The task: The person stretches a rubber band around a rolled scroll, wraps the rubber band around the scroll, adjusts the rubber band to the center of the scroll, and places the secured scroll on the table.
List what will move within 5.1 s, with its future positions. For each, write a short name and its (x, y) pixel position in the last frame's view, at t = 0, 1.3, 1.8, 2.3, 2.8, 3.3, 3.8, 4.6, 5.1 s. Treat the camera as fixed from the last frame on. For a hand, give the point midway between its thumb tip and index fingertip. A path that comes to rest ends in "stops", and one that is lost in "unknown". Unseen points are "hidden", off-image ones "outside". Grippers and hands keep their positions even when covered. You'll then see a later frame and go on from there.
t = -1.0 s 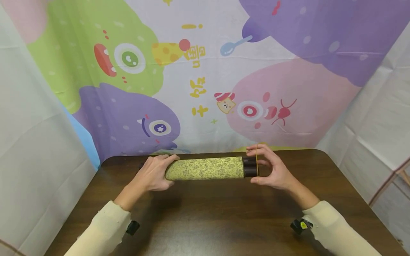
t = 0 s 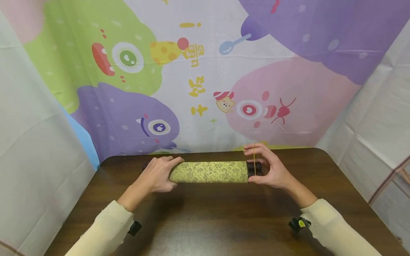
rolled yellow patterned scroll: (204, 172) (208, 181) (210, 181) (211, 181) (209, 182) (208, 183) (208, 183) (205, 180) (201, 176)
thin yellow rubber band: (254, 161) (251, 164) (248, 165) (244, 168) (252, 166) (251, 168) (252, 167) (249, 179) (246, 187)
left hand: (179, 170) (183, 178) (185, 178) (187, 177) (185, 178) (184, 179) (184, 180) (182, 178) (179, 175)
right hand: (242, 165) (239, 165) (237, 168) (234, 170) (240, 168) (239, 170) (238, 168) (235, 181) (234, 191)

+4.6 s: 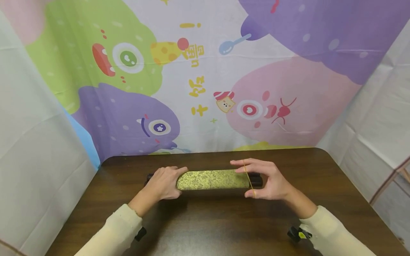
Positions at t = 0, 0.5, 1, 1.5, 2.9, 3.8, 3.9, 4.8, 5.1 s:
rolled yellow patterned scroll: (206, 180) (201, 176) (200, 172) (199, 169) (200, 169) (199, 165) (199, 165) (199, 162) (198, 161)
thin yellow rubber band: (249, 179) (247, 187) (243, 191) (241, 195) (239, 192) (240, 186) (240, 186) (244, 181) (245, 177)
left hand: (182, 178) (180, 175) (178, 171) (178, 170) (179, 175) (179, 173) (179, 173) (179, 171) (178, 170)
right hand: (236, 181) (234, 191) (232, 198) (229, 206) (224, 205) (226, 197) (226, 198) (224, 194) (225, 190)

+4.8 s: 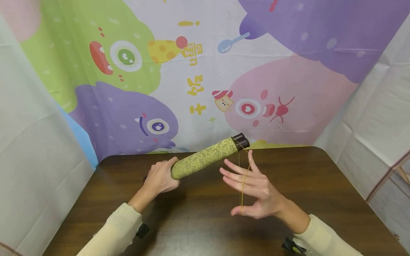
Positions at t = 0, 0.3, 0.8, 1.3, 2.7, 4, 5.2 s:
thin yellow rubber band: (243, 179) (244, 176) (246, 171) (245, 168) (248, 155) (250, 157) (247, 156)
right hand: (223, 193) (224, 188) (227, 178) (228, 172) (247, 151) (251, 149) (246, 151)

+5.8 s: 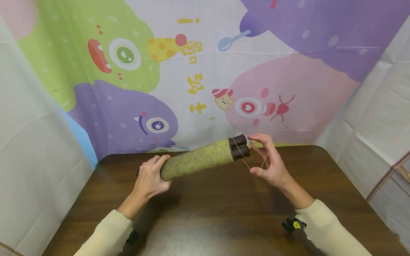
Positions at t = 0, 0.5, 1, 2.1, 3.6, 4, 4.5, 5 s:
rolled yellow patterned scroll: (192, 162) (192, 165) (193, 168) (195, 172) (199, 175) (198, 175) (197, 174) (196, 172)
thin yellow rubber band: (248, 157) (248, 159) (251, 161) (251, 165) stops
right hand: (246, 151) (242, 155) (241, 157) (239, 165) stops

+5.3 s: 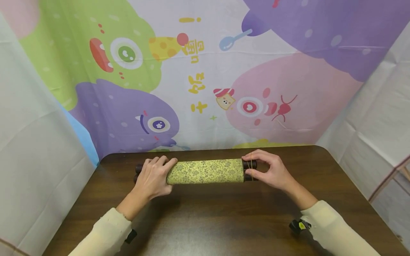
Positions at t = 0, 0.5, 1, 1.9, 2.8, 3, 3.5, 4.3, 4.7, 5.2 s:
right hand: (241, 165) (242, 165) (244, 165) (239, 168) (240, 171) (242, 170) (243, 167) (250, 167) (251, 167) (253, 169)

